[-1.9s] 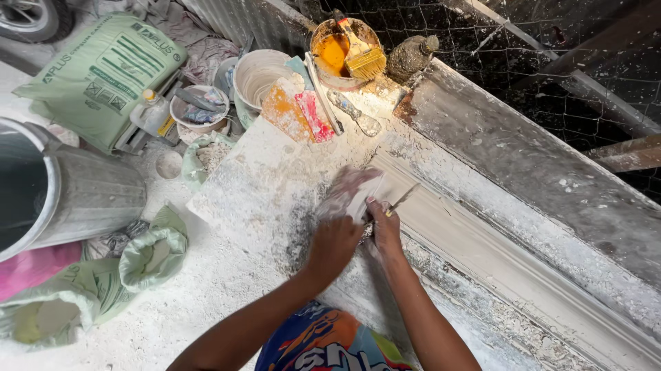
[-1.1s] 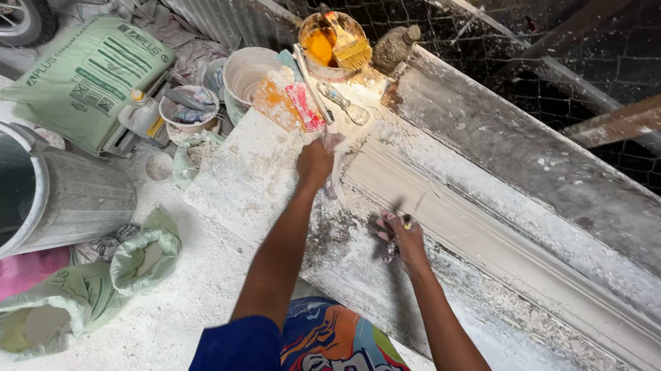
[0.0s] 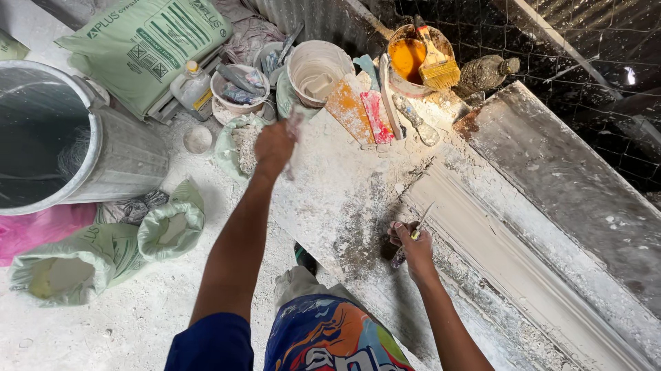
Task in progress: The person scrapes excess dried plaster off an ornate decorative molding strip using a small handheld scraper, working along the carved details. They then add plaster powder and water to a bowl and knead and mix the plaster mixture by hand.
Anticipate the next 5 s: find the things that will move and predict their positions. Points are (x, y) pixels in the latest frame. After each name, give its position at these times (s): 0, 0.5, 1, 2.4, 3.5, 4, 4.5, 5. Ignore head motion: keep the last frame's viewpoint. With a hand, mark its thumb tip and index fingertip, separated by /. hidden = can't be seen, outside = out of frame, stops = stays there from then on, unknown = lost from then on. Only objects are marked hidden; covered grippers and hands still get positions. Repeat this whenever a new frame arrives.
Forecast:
pinkish plaster-stained rag: (292, 134) (330, 221) (256, 114) (348, 123) hidden hidden hidden hidden
small knife-like scraper: (415, 235) (405, 236) (409, 238) (408, 137) (421, 149) stops
long gray ornate molding mold: (578, 185) (578, 185) (578, 185) (578, 185) (637, 272) (577, 310) (581, 366) outside
left hand: (295, 130)/(286, 127) (329, 222)/(331, 228) (258, 127)/(251, 122) (404, 135)/(412, 122) (628, 224)/outside (543, 265)/(550, 267) (484, 331)/(490, 334) (397, 322)/(393, 319)
right hand: (400, 224)/(400, 227) (391, 224)/(392, 227) (395, 226)/(396, 229) (418, 267)/(429, 257) outside outside outside outside

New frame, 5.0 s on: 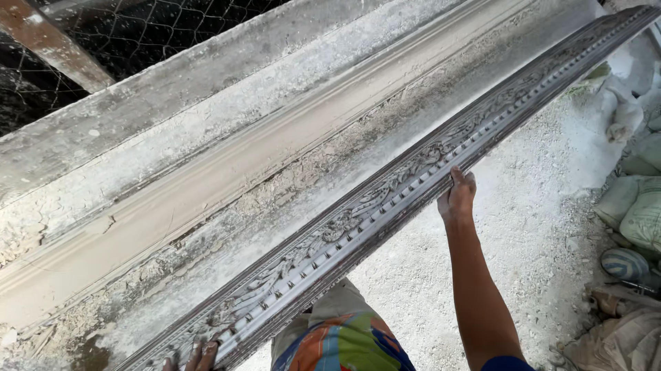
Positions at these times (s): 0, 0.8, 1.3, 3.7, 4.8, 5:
long gray ornate molding mold: (382, 191) (358, 186) (358, 183) (354, 195) (318, 221) (286, 247)
left hand: (212, 333)/(205, 340) (267, 298)/(268, 275) (259, 302)/(255, 275) (105, 353)/outside outside outside
right hand: (455, 168)/(461, 165) (457, 143)/(441, 140) (437, 149)/(430, 155) (307, 231)/(341, 202) (283, 235)/(298, 206) (203, 265)/(210, 251)

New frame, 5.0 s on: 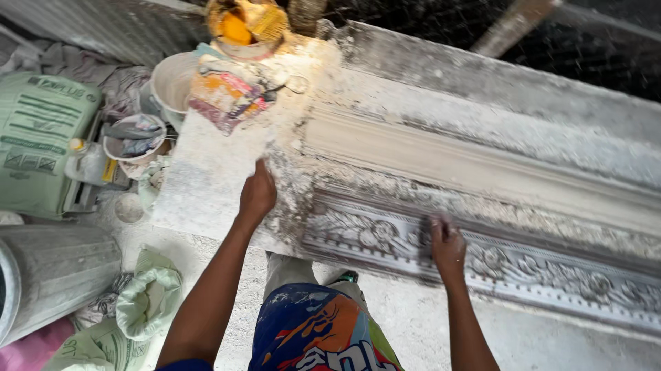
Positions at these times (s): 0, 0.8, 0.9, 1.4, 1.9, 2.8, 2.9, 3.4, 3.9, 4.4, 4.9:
paintbrush with yellow bristles: (256, 14) outside outside outside (255, 6) outside outside outside outside outside outside
left hand: (270, 172)/(264, 162) outside (268, 3)/outside outside (257, 11)/(259, 12) outside outside outside outside outside outside
right hand: (433, 225)/(437, 218) (307, 170)/(313, 164) (306, 172)/(309, 168) (318, 177)/(316, 175) (371, 213)/(366, 213) outside/(536, 367) outside outside outside outside outside

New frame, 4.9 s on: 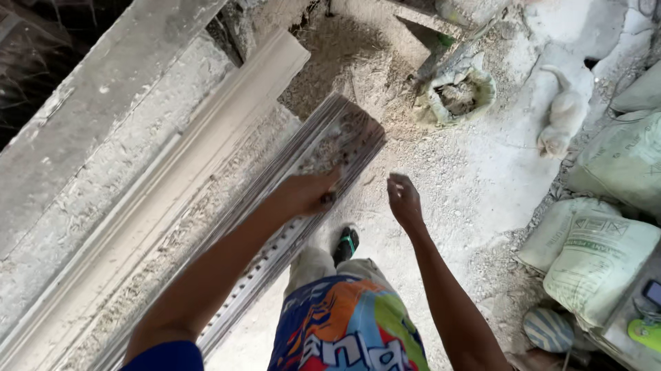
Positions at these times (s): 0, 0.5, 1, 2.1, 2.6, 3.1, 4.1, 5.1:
paintbrush with yellow bristles: (328, 180) (354, 159) (355, 141) outside outside outside outside outside
left hand: (329, 204)/(338, 176) (366, 165)/(361, 157) (366, 157)/(359, 152) outside outside outside outside outside
right hand: (388, 179)/(390, 171) (404, 129)/(415, 119) (392, 205)/(391, 196) outside outside outside outside outside

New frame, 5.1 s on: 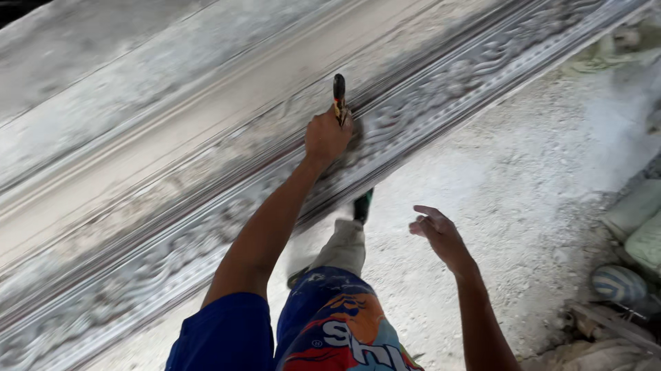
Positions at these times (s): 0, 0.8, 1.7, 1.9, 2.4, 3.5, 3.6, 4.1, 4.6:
paintbrush with yellow bristles: (343, 116) outside outside outside outside outside outside (502, 30) (520, 28)
left hand: (349, 117)/(341, 112) outside outside outside outside outside outside/(585, 8) (524, 22)/(511, 44) (511, 28)/(503, 21)
right hand: (421, 219)/(416, 210) (612, 75)/(598, 76) (653, 27)/(635, 33) (659, 16)/(642, 21) outside/(629, 3) outside outside outside outside

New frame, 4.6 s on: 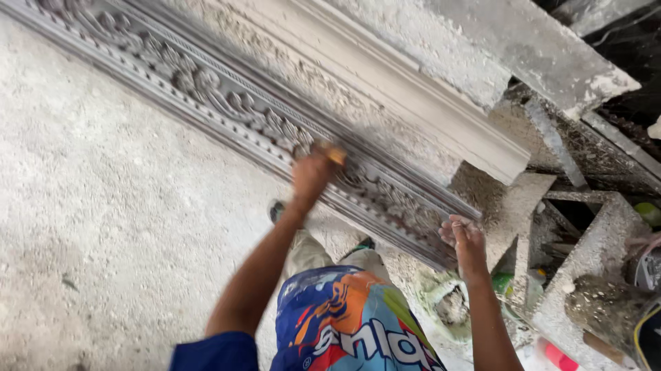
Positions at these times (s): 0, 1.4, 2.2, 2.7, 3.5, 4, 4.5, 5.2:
paintbrush with yellow bristles: (332, 156) (236, 107) (136, 43) (145, 45) outside outside outside outside
left hand: (327, 146)/(326, 134) (233, 104)/(235, 81) (160, 57)/(154, 45) (129, 28)/(130, 17) outside outside outside outside
right hand: (455, 220)/(449, 214) (312, 114)/(310, 112) (274, 91)/(275, 92) (225, 75)/(230, 77) (181, 41)/(190, 46) outside outside outside

